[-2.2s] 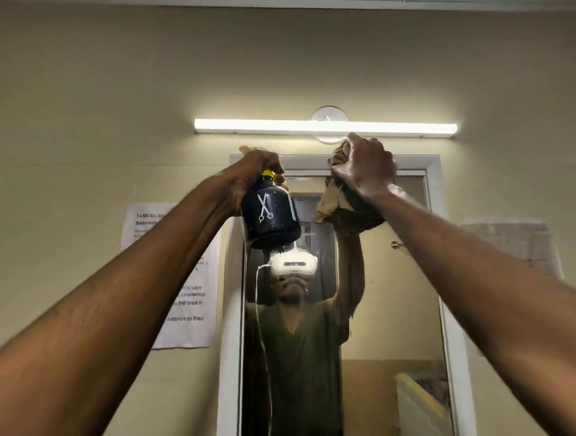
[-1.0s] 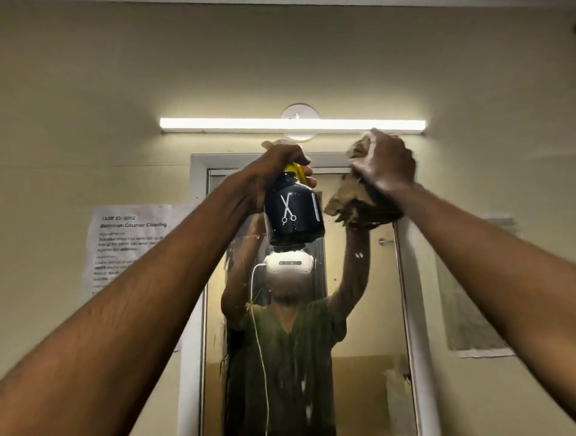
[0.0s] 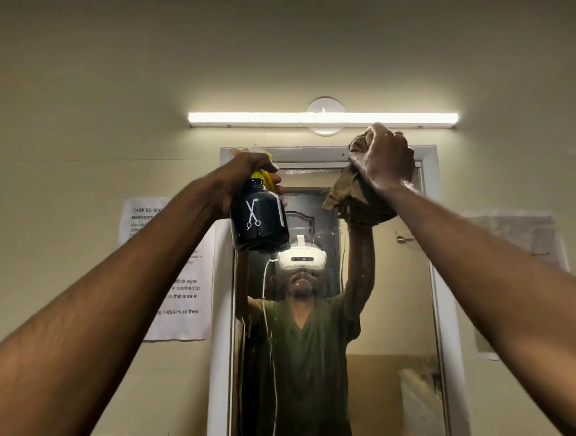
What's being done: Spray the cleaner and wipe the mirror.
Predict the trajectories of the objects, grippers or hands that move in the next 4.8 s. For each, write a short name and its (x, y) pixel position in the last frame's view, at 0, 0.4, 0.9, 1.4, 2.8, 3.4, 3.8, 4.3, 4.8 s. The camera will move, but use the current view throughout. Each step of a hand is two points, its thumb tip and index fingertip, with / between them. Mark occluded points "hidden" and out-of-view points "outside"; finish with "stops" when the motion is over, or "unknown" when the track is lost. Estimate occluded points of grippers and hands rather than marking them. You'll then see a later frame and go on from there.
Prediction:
black spray bottle with white and yellow nozzle: (258, 210) (227, 211) (252, 211) (283, 212) (345, 208) (381, 204) (267, 201) (342, 217) (323, 208)
brown cloth: (360, 191) (281, 187) (333, 193) (391, 193) (402, 190) (424, 188) (308, 188) (388, 195) (378, 189)
left hand: (279, 173)/(281, 178) (247, 172)/(250, 175) (270, 175)/(273, 178) (303, 176)/(303, 182) (363, 170)/(365, 173) (398, 166)/(399, 172) (288, 161)/(290, 164) (357, 181)/(358, 184) (340, 167)/(342, 172)
right hand: (349, 154)/(369, 137) (271, 152)/(285, 129) (318, 159)/(332, 136) (388, 155)/(404, 143) (397, 151)/(413, 141) (419, 147)/(436, 137) (297, 149)/(311, 127) (381, 157)/(395, 137) (367, 152)/(383, 129)

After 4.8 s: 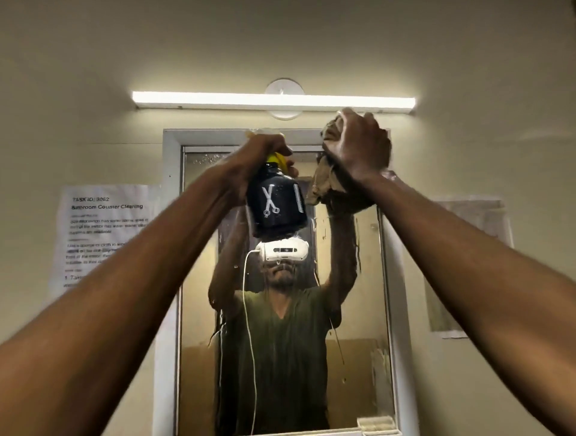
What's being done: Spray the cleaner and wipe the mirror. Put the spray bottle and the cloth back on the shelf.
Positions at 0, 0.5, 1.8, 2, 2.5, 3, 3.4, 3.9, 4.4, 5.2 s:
black spray bottle with white and yellow nozzle: (275, 197) (258, 208) (345, 270) (346, 285) (310, 409) outside outside outside hidden outside
brown cloth: (337, 178) (325, 184) (404, 271) (407, 271) (390, 399) outside outside outside outside hidden
left hand: (291, 154)/(295, 159) (274, 166)/(277, 169) (364, 221)/(361, 222) (362, 232)/(359, 236) (330, 319)/(321, 324) outside outside outside outside outside
right hand: (325, 139)/(341, 115) (291, 159)/(292, 134) (381, 236)/(386, 218) (387, 228)/(396, 208) (367, 336)/(377, 300) outside outside outside outside outside

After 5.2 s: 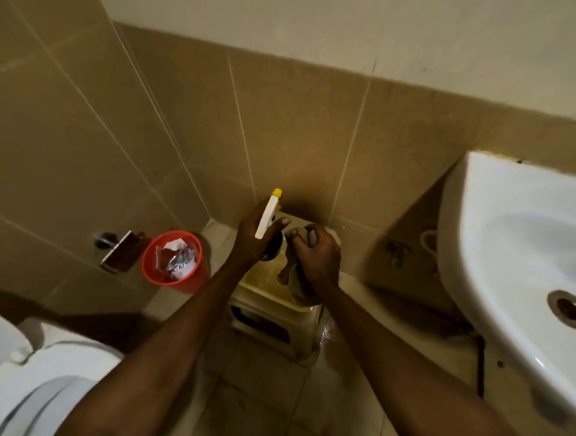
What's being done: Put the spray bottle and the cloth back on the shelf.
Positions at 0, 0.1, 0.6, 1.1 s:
black spray bottle with white and yellow nozzle: (271, 236) (269, 246) (267, 265) (266, 264)
brown cloth: (296, 268) (292, 275) (287, 286) (287, 282)
left hand: (289, 221)/(279, 200) (286, 232)/(280, 215) (279, 254)/(271, 239) (276, 259)/(264, 238)
right hand: (295, 232)/(301, 234) (287, 242)/(295, 244) (292, 275)/(306, 263) (292, 277)/(308, 271)

